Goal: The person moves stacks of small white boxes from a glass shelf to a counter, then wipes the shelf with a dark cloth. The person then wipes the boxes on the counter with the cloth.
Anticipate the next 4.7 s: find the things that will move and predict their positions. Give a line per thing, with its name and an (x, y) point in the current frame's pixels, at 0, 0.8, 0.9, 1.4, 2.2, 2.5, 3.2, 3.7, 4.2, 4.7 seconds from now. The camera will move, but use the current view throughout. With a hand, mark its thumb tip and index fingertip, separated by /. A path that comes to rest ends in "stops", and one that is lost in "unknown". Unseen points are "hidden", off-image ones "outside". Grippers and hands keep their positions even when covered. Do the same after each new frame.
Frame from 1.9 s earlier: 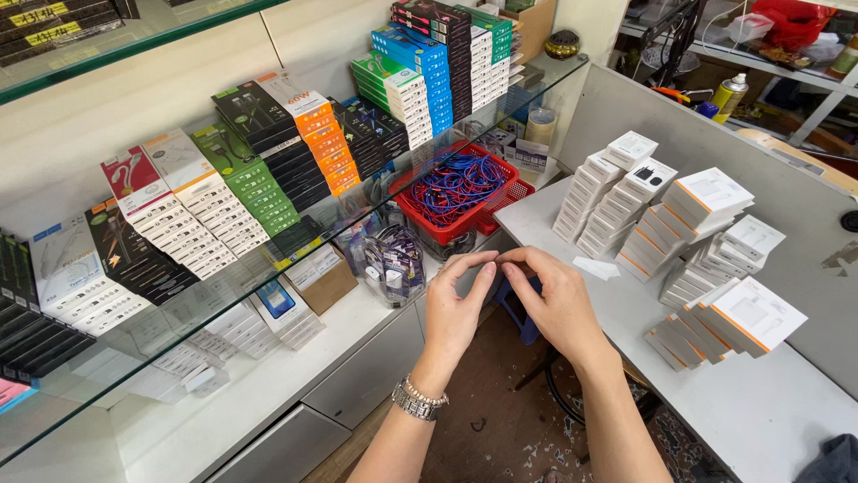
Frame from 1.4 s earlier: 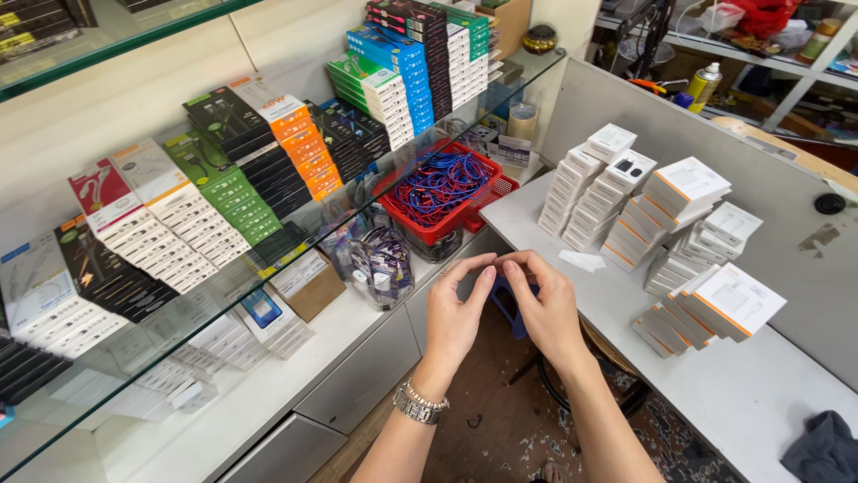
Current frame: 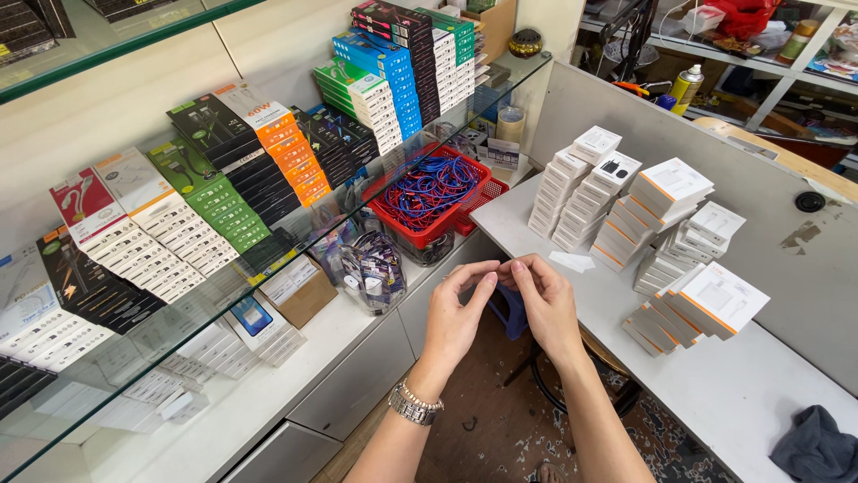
small white cable box bundle: (181, 405) (181, 405) (181, 405) (181, 405) (181, 405) (181, 405) (181, 405) (207, 412) (206, 421) (217, 392)
left hand: (494, 276)/(496, 266) (459, 277)/(460, 263) (450, 280)/(449, 266) (413, 308)/(406, 296) (237, 460)/(221, 449) (185, 474)/(167, 464) (204, 427)/(179, 435) (218, 417)/(195, 419) (219, 426)/(197, 426) (231, 404)/(200, 394)
right hand: (515, 263)/(502, 270) (481, 259)/(474, 242) (471, 259)/(464, 240) (419, 285)/(406, 274) (242, 447)/(223, 439) (193, 470)/(171, 454) (216, 414)/(219, 387) (222, 412)/(224, 389) (223, 417)/(220, 396) (242, 390)/(240, 363)

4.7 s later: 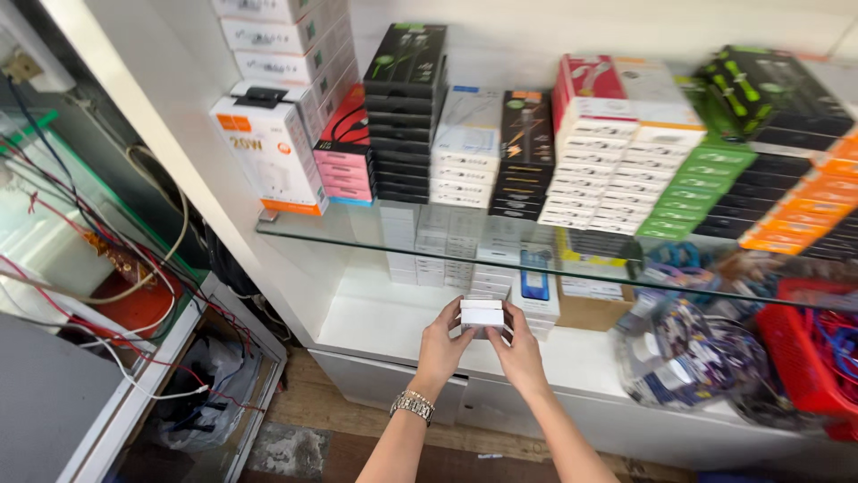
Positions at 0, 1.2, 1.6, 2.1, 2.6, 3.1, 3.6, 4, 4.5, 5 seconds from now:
small white cable box bundle: (481, 314) outside outside outside outside outside stops
left hand: (475, 331)/(461, 295) outside outside outside outside outside (686, 407)/(687, 399) (530, 367)/(534, 360) (415, 343)/(407, 328) (383, 311)/(374, 304)
right hand: (489, 327)/(504, 301) outside outside outside outside outside (709, 430)/(725, 413) (548, 376)/(556, 356) (439, 343)/(442, 329) (412, 310)/(417, 300)

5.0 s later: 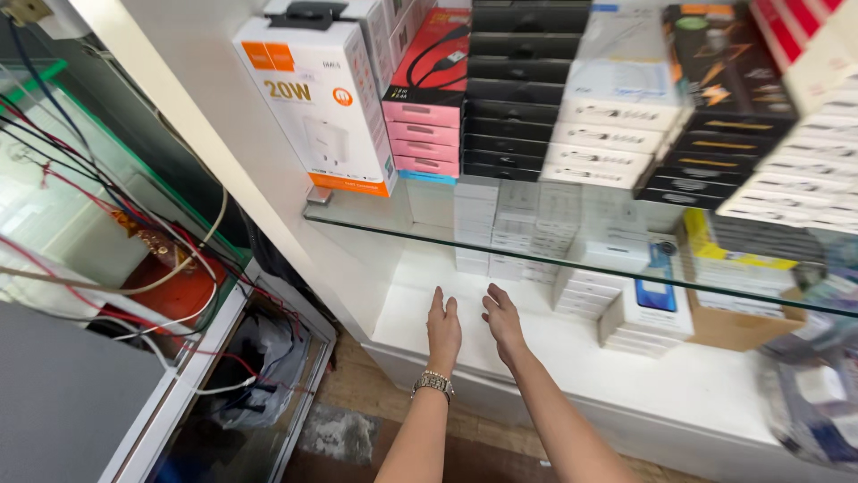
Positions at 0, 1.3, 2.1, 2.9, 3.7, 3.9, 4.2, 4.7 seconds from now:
stack of plain white boxes: (475, 208) (465, 208) (447, 240) (450, 278) (778, 449) outside outside hidden
stack of plain white boxes: (472, 254) (462, 264) (454, 302) stops
left hand: (452, 299)/(438, 288) (450, 287)/(447, 267) (402, 295)/(411, 290) (415, 280)/(440, 276) (754, 455)/(751, 440) outside outside unknown
right hand: (487, 298)/(491, 285) (491, 294)/(483, 285) (491, 295)/(486, 289) (485, 278)/(473, 278) outside/(833, 476) outside unknown

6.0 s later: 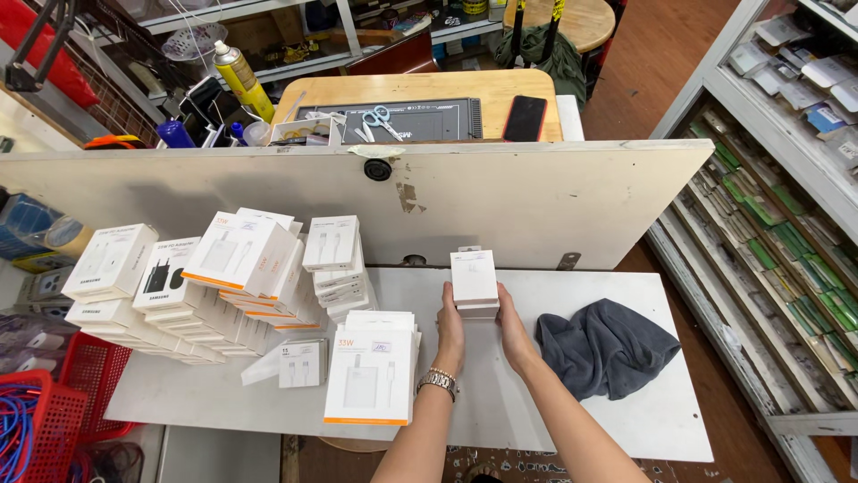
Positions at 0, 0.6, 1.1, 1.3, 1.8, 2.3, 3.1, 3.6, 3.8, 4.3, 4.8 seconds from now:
stack of plain white boxes: (475, 282) (488, 302) stops
left hand: (447, 286)/(466, 292) (489, 376)/(489, 349) outside outside outside unknown
right hand: (504, 289)/(490, 286) (524, 359)/(509, 341) outside outside outside outside outside outside outside outside outside

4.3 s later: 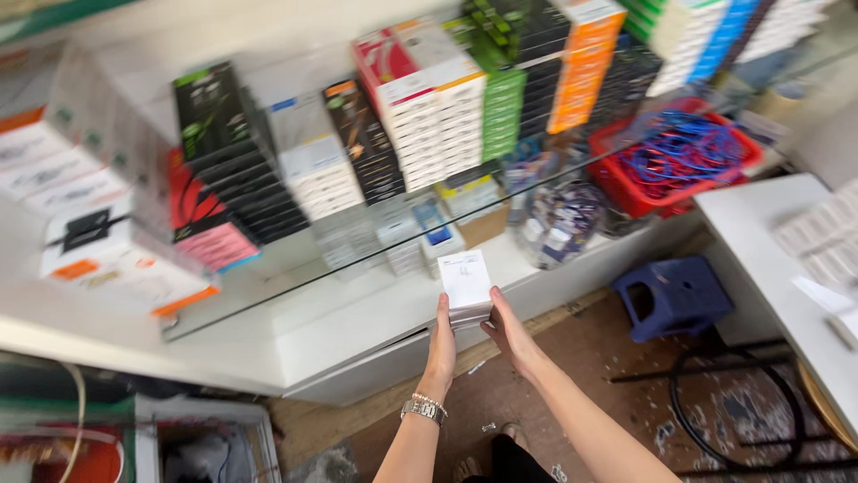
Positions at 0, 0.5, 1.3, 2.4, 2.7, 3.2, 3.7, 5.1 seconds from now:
stack of plain white boxes: (466, 286) (688, 287) outside outside outside outside outside outside
left hand: (440, 301)/(450, 300) (625, 278)/(620, 278) outside outside outside outside outside outside
right hand: (499, 291)/(479, 291) (705, 305)/(659, 290) outside outside outside outside outside outside

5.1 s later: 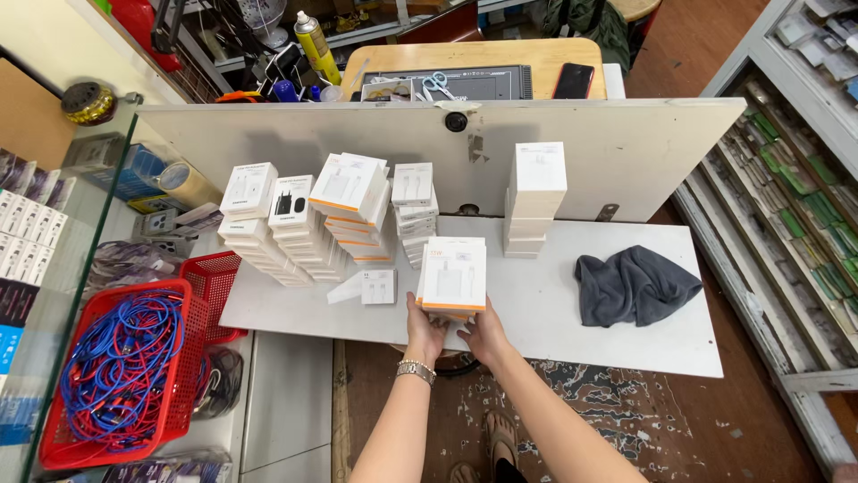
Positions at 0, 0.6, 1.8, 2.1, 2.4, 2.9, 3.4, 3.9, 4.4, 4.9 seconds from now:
stack of white and orange charger boxes: (453, 276) (485, 241) (514, 215) (514, 215) (514, 215) hidden hidden hidden hidden hidden
left hand: (408, 296)/(432, 294) (440, 263)/(458, 264) (391, 280)/(401, 274) (280, 388)/(289, 376) outside outside outside outside outside outside
right hand: (480, 290)/(474, 296) (497, 253)/(485, 253) (434, 277)/(419, 277) (328, 349)/(318, 343) (195, 482)/(185, 476) outside outside outside outside outside

